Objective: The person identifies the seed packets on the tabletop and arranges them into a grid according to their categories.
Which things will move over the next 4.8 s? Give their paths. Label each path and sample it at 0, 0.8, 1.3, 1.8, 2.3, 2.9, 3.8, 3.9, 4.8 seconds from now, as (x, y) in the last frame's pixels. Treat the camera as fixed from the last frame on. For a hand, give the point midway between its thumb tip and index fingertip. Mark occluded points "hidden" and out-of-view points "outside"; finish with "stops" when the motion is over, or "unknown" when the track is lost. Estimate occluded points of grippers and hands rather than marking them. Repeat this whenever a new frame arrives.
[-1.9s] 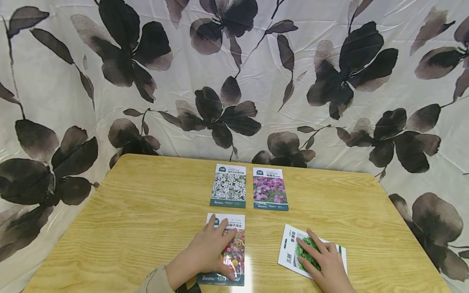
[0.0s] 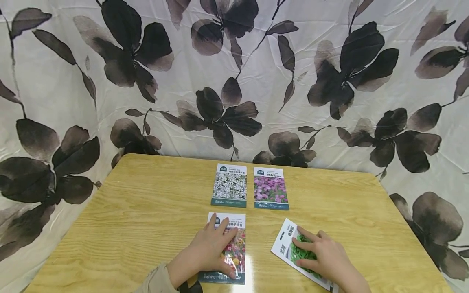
white seed packet with green leafy herb picture: (307, 254) (301, 252) (296, 251) (295, 250) (293, 250) (292, 250) (287, 250) (286, 251) (280, 251)
right hand: (284, 250) (277, 247) (275, 242) (274, 241) (276, 241) (278, 245) (269, 243) (268, 243) (262, 241)

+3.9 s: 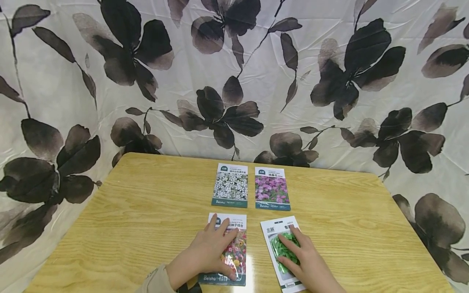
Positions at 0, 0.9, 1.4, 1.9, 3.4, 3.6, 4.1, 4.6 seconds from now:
white seed packet with green leafy herb picture: (287, 252) (281, 252) (278, 251) stops
right hand: (269, 244) (263, 242) (260, 240) (259, 239) (254, 236) stops

